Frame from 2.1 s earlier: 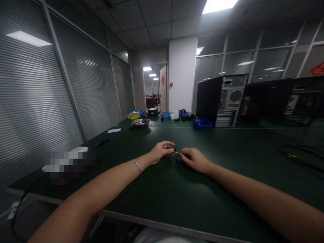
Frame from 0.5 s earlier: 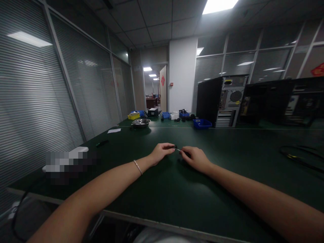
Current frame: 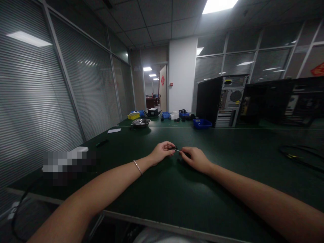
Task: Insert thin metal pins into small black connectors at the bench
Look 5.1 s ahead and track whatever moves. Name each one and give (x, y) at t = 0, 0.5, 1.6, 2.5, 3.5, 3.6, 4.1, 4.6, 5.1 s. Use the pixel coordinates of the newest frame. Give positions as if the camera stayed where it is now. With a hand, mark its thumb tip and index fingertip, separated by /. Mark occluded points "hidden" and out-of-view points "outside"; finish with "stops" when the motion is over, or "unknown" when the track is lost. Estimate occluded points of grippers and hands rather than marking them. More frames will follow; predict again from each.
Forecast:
small black connector housing: (173, 148) (173, 149) (173, 150) (171, 147) (173, 149) (173, 149) (173, 151) (173, 150) (173, 156)
left hand: (176, 153)/(176, 147) (175, 153)/(176, 148) (175, 153)/(177, 149) (173, 150)/(171, 145) (175, 151)/(177, 147) (174, 151)/(177, 147) (175, 152)/(177, 150) (175, 149)/(176, 148) (179, 156)/(177, 160)

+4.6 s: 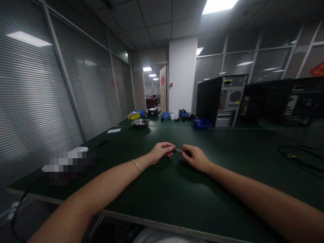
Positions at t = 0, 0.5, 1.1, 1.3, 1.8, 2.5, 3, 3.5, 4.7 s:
small black connector housing: (173, 150) (173, 156) (171, 157) (171, 155) (171, 151) (171, 150) (174, 150) (174, 148) (172, 148)
tiny green circuit board: hidden hidden (178, 159) (178, 159) (178, 159) (179, 160) (178, 149) (178, 149) (173, 148)
left hand: (175, 149)/(176, 148) (179, 156)/(176, 160) (177, 167)/(176, 156) (175, 163)/(177, 153) (174, 159)/(176, 149) (174, 159)/(176, 148) (178, 159)/(178, 147) (178, 152)/(178, 146) (172, 145)/(176, 146)
right hand: (183, 153)/(181, 155) (183, 153)/(182, 154) (182, 155)/(180, 153) (181, 158)/(180, 154) (180, 160)/(182, 157) (180, 162)/(181, 158) (180, 154)/(179, 149) stops

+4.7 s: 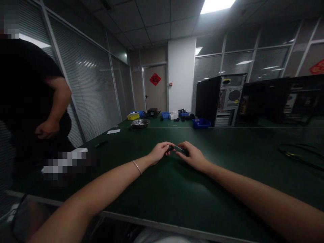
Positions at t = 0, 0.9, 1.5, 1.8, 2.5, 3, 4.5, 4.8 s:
left hand: (171, 145)/(176, 146) (176, 153)/(176, 147) stops

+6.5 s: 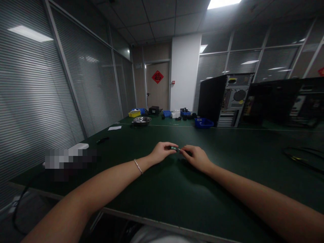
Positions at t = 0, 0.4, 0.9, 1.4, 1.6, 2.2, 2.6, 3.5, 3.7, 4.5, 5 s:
small black connector housing: (173, 148) (173, 149) (174, 150) (173, 150) (173, 150) (174, 158) (174, 158) (174, 152) (174, 150) (175, 148) (172, 147)
tiny green circuit board: (174, 148) (174, 149) (175, 150) (175, 150) (176, 152) (178, 160) (178, 160) (181, 151) (178, 151) (177, 149) (173, 148)
left hand: (177, 153)/(179, 147) (177, 153)/(179, 148) (178, 154)/(180, 149) (177, 155)/(177, 149) (176, 153)/(178, 149) (176, 157)/(181, 155) (176, 153)/(175, 153) (177, 155)/(177, 149) (178, 154)/(180, 148) (179, 152)/(182, 145) (173, 146)/(176, 143)
right hand: (183, 152)/(180, 154) (182, 153)/(180, 155) (182, 153)/(179, 155) (182, 154)/(180, 156) (182, 154)/(181, 156) (185, 152)/(183, 155) (184, 155)/(182, 155) (182, 154)/(179, 150) (181, 154)/(177, 149) (179, 154)/(176, 149) (180, 154)/(176, 146)

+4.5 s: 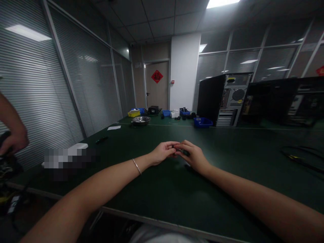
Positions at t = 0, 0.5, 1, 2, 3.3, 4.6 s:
left hand: (178, 151)/(181, 144) (172, 145)/(175, 143) (174, 151)/(176, 146) stops

